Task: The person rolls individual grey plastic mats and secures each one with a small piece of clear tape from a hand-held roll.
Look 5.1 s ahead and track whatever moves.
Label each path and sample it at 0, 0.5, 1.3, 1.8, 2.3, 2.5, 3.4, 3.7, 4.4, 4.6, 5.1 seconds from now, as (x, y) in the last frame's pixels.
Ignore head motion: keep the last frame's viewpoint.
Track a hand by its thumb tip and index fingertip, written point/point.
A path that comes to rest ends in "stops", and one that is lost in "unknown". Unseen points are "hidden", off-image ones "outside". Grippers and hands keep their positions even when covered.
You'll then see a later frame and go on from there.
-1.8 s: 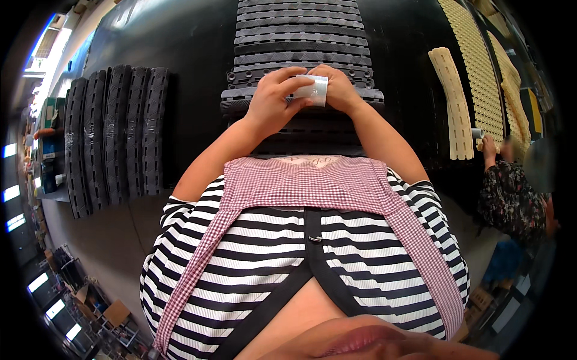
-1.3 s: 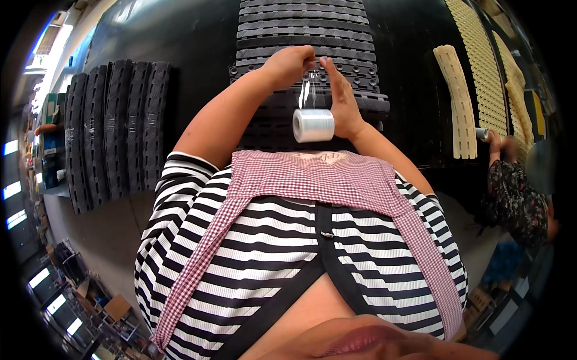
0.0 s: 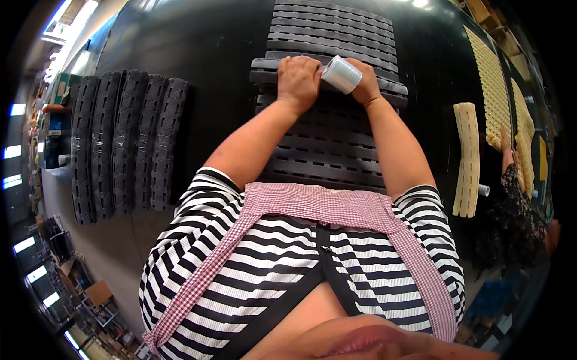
roll of clear tape: (342, 75) (345, 77) (344, 52) (341, 64) (420, 160) (422, 181) stops
grey slotted plastic mat: (327, 76) (332, 67) (334, 74) (340, 49) (333, 55) (251, 72) (184, 143) stops
grey slotted plastic mat: (326, 121) (326, 121) (326, 121) (326, 121) (326, 121) (326, 121) (326, 121) (329, 114) (367, 46) (458, 97) (327, 83)
left hand: (324, 76)/(318, 66) (318, 77)/(325, 57) (323, 96)/(326, 79) (331, 55)/(340, 38) (335, 70)/(330, 43) (261, 87)/(237, 71) (202, 154)/(188, 132) (262, 180)/(248, 170) (152, 56)/(157, 3) unknown
right hand: (335, 76)/(334, 66) (342, 73)/(338, 65) (344, 51)/(341, 49) (338, 63)/(337, 54) (423, 160)/(422, 154) (427, 178)/(425, 175) (431, 170)/(424, 178) (378, 194)/(389, 193) (521, 162)/(530, 142) unknown

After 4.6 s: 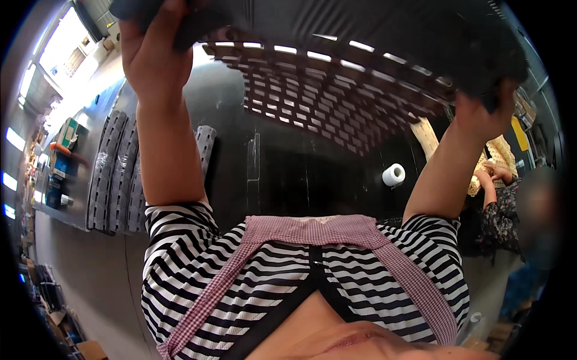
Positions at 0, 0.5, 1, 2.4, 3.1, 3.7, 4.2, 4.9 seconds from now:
grey slotted plastic mat: (329, 67) (296, 123) (296, 128) (298, 145) (299, 135) (296, 122) (296, 106) (302, 111)
left hand: (138, 17)/outside (250, 77)/(257, 78) (271, 196)/(273, 191) (263, 179)/(265, 177) (265, 166)/(262, 165) (288, 160)/(275, 137) (294, 124)/(287, 115) (287, 145)/(288, 132)
right hand: (508, 81)/(504, 50) (354, 73)/(341, 72) (327, 202)/(330, 196) (334, 184)/(335, 181) (337, 170)/(337, 167) (322, 166)/(330, 144) (318, 142)/(327, 130) (322, 144)/(329, 130)

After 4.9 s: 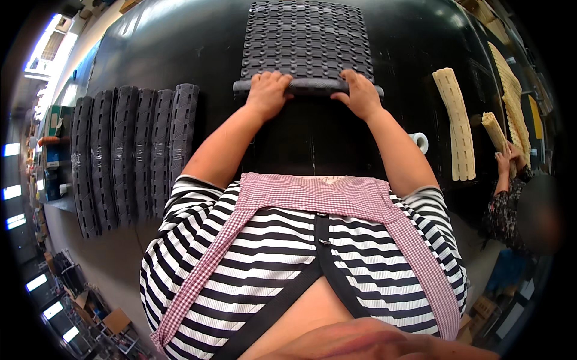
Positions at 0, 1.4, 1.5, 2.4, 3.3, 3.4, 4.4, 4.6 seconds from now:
roll of clear tape: (419, 143) (419, 143) (419, 143) (419, 143) (412, 144) (413, 141) (314, 179) (311, 170)
grey slotted plastic mat: (308, 54) (307, 63) (311, 62) (300, 102) (308, 109) (309, 118) (312, 150) (309, 146)
left hand: (289, 96)/(291, 79) (307, 97)/(306, 66) (306, 89)/(311, 59) (318, 127)/(320, 106) (304, 131)/(309, 106) (304, 137)/(310, 113) (312, 133)/(306, 127) (303, 141)/(297, 129)
right hand: (334, 95)/(343, 78) (327, 96)/(332, 68) (330, 87)/(333, 60) (324, 106)/(322, 82) (416, 138)/(414, 133) (415, 139)/(414, 134) (308, 168)/(326, 119) (313, 161)/(316, 123)

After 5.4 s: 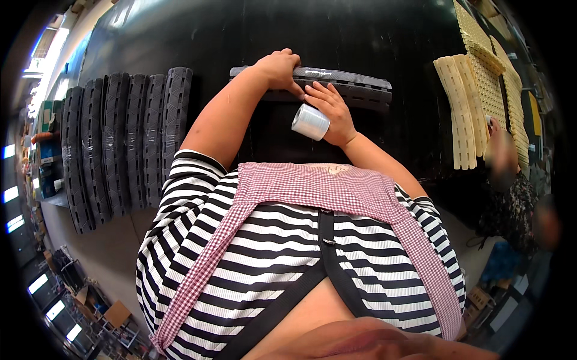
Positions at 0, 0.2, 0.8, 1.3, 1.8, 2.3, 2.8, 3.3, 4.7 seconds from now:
roll of clear tape: (310, 122) (313, 80) (321, 47) (316, 76) (308, 43) (308, 123) (406, 143) (404, 137) (414, 183)
grey slotted plastic mat: (311, 85) (311, 69) (309, 49) (306, 74) (301, 36) (301, 29) (161, 121) (155, 128) hidden
left hand: (298, 92)/(295, 66) (299, 63)/(296, 53) (299, 57)/(300, 36) (299, 60)/(292, 48) (293, 43)/(294, 21) (307, 36)/(302, 17) (172, 126)/(145, 119) (170, 133)/(146, 120) (365, 208)/(368, 207)
right hand: (309, 117)/(305, 97) (310, 77)/(307, 62) (320, 48)/(315, 42) (317, 75)/(313, 64) (307, 43)/(303, 35) (307, 126)/(292, 123) (414, 141)/(412, 139) (412, 131)/(408, 135) (303, 268)/(294, 260)

